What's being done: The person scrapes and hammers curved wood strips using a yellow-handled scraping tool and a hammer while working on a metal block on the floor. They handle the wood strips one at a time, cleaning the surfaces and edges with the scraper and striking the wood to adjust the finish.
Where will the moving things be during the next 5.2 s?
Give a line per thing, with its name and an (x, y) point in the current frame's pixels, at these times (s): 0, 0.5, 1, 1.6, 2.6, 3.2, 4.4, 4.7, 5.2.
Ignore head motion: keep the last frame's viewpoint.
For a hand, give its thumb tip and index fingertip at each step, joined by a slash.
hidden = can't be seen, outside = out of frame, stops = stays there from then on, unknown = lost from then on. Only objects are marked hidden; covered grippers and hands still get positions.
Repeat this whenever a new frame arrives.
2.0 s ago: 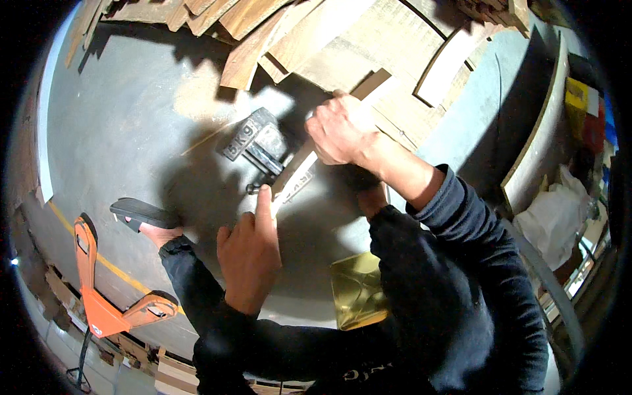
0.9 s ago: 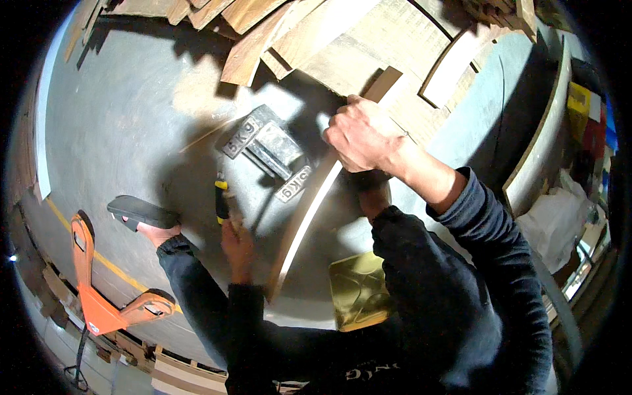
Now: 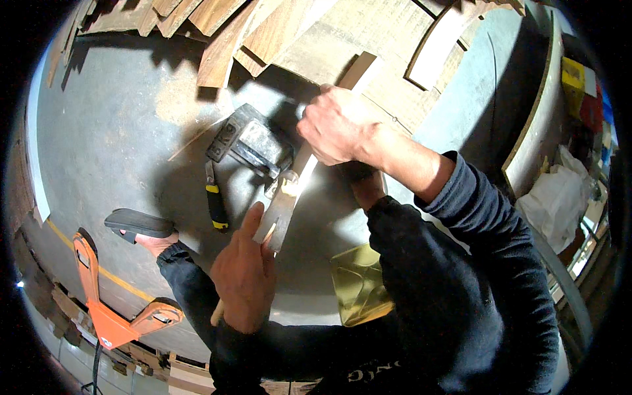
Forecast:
curved wood strip: (306, 161) (292, 153) (282, 156) (290, 149) (295, 129) stops
claw hammer with wooden handle: (255, 247) (229, 231) (248, 209) (254, 204) hidden hidden hidden hidden hidden
left hand: (266, 241)/(255, 210) (240, 244)/(222, 217) (260, 224)/(245, 202) (256, 216)/(240, 194) (216, 225)/(194, 214) (149, 221)/(134, 218) (155, 212)/(131, 213) (157, 213)/(132, 214) (160, 206)/(132, 208)
right hand: (314, 137)/(322, 131) (315, 132)/(311, 124) (315, 137)/(312, 130) (312, 144)/(308, 128) (503, 95)/(516, 100) (500, 94)/(512, 97) (511, 75)/(530, 77) (526, 69)/(546, 79) (541, 25)/(534, 37)

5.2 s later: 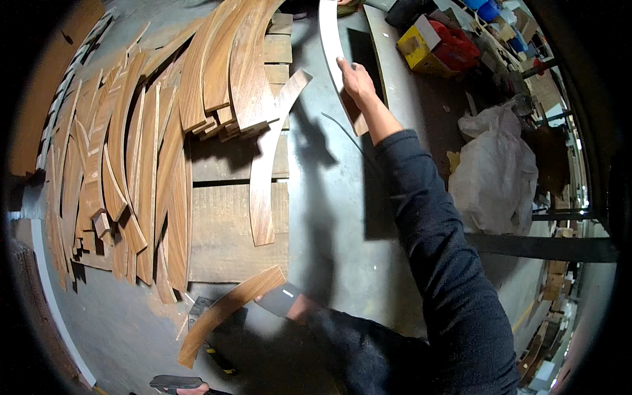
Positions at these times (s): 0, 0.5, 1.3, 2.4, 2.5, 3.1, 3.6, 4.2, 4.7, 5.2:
curved wood strip: (335, 59) (293, 64) (313, 95) (163, 169) (192, 212) (208, 221) (235, 258) (186, 275) (320, 192) (330, 214)
left hand: (184, 369)/(166, 374) (183, 372)/(164, 378) (187, 372)/(164, 378) (186, 380)/(163, 387) (186, 381)/(164, 387) (186, 381)/(164, 388) (190, 378)/(165, 388) (187, 378)/(167, 385) (182, 385)/(170, 387) (255, 384)/(247, 380)
right hand: (335, 61)/(349, 71) (286, 69)/(287, 78) (298, 170)/(296, 145) (283, 230)/(277, 197) (283, 235)/(278, 216) (282, 237)/(273, 221) (272, 256)/(258, 238) (267, 283)/(253, 274) (321, 228)/(312, 232) (331, 225)/(343, 201)

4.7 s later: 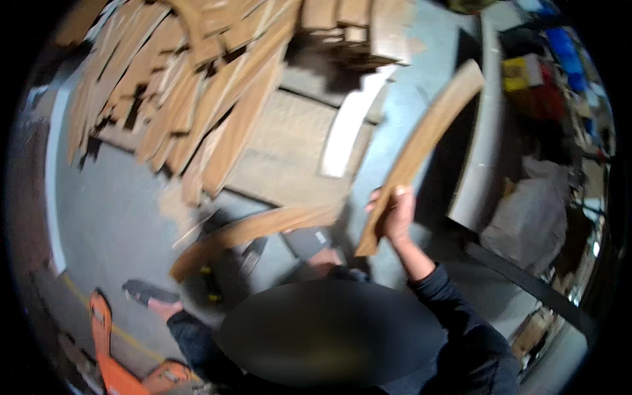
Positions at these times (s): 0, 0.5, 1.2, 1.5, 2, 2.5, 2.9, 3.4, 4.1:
curved wood strip: (252, 226) (252, 226) (252, 228) (268, 244) (261, 232) (262, 232) (262, 232) (256, 253) (257, 251)
curved wood strip: (415, 153) (396, 180) (377, 181) stops
claw hammer with wooden handle: hidden (240, 322) (227, 285) (228, 282) (241, 274) (238, 274) (231, 273) (240, 308) (240, 309)
left hand: (162, 289)/(148, 287) (247, 317)/(239, 308) (249, 290)/(250, 285) (246, 288)/(244, 282) (250, 286)/(238, 265) (248, 287)/(235, 269) (243, 286)/(241, 288) (254, 315)/(253, 306) (259, 318)/(258, 313)
right hand: (399, 186)/(385, 186) (397, 189)/(417, 173) (279, 231)/(255, 212) (285, 238)/(278, 230) (272, 221)/(270, 217) (268, 221)/(272, 217) (271, 225)/(267, 218) (274, 257)/(258, 251) (281, 251)/(273, 245)

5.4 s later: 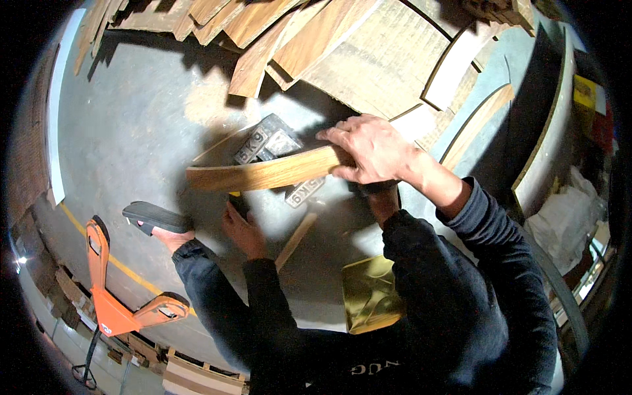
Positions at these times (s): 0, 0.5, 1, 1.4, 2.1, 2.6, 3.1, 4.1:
curved wood strip: (314, 162) (316, 166) (316, 173) (316, 174) (310, 160) (305, 158) (302, 159) (298, 161)
claw hammer with wooden handle: (298, 235) (298, 235) (298, 235) (307, 229) (304, 256) (282, 205) (285, 213) (303, 229)
yellow and black scraper knife: (237, 203) (300, 216) (248, 212) (248, 212) (248, 212) (248, 212) (248, 212) (251, 218)
left hand: (248, 214)/(229, 204) (318, 228)/(295, 218) (257, 232)/(235, 230) (314, 226)/(304, 222) (306, 248)/(308, 244) (291, 206)/(283, 200) (308, 206)/(299, 180) (256, 213)/(243, 213)
right hand: (339, 167)/(326, 136) (355, 176)/(338, 137) (370, 182)/(359, 154) (373, 182)/(360, 154) (352, 166)/(340, 133) (343, 167)/(326, 128) (338, 167)/(329, 134) (335, 170)/(326, 134)

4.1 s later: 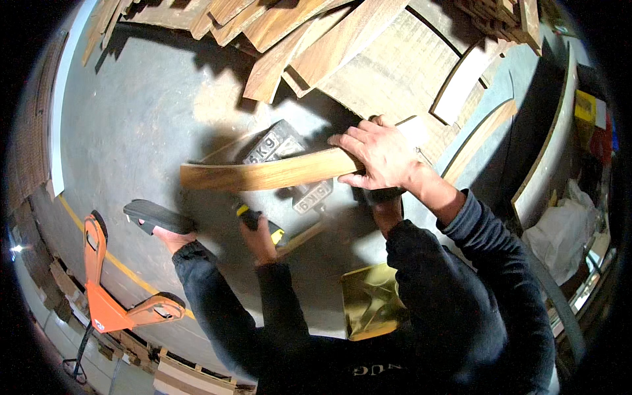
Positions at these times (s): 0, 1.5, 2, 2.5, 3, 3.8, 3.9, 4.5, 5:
curved wood strip: (308, 167) (314, 169) (314, 169) (314, 169) (313, 169) (312, 170) (310, 171) (309, 170) (376, 161)
claw hammer with wooden handle: (306, 235) (306, 235) (306, 235) (306, 235) (306, 235) (306, 235) (306, 235) (315, 231) (316, 247)
yellow and black scraper knife: (257, 221) (296, 203) (294, 234) (303, 236) (296, 204) (244, 193) (252, 197) (268, 212) (268, 212)
left hand: (260, 217)/(247, 216) (299, 213)/(275, 192) (273, 225)/(284, 216) (306, 242)/(295, 213) (297, 215)/(283, 189) (246, 190)/(223, 175) (250, 197)/(223, 180) (297, 223)/(291, 208) (314, 254)/(309, 249)
right hand: (344, 178)/(336, 142) (345, 178)/(341, 155) (346, 177)/(343, 156) (346, 179)/(344, 157) (347, 180)/(343, 155) (345, 180)/(344, 158) (344, 180)/(343, 159) (336, 182)/(302, 170) (412, 187)/(409, 155)

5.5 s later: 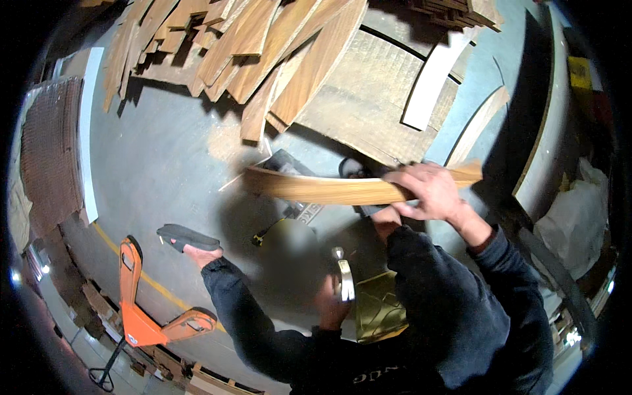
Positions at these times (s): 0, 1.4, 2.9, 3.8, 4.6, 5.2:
curved wood strip: (357, 192) (274, 181) (276, 182) (278, 182) (224, 194) (251, 178)
claw hammer with wooden handle: (341, 284) (236, 214) (246, 211) (232, 227) (204, 257) (225, 254)
left hand: (346, 278)/(339, 281) (259, 208)/(250, 201) (266, 205)/(261, 209) (255, 214)/(251, 212) (243, 218)/(238, 219) (257, 215)/(243, 205)
right hand: (400, 205)/(392, 176) (302, 196)/(303, 172) (305, 197)/(309, 175) (304, 203)/(305, 175) (278, 228)/(287, 223) (310, 225)/(277, 206)

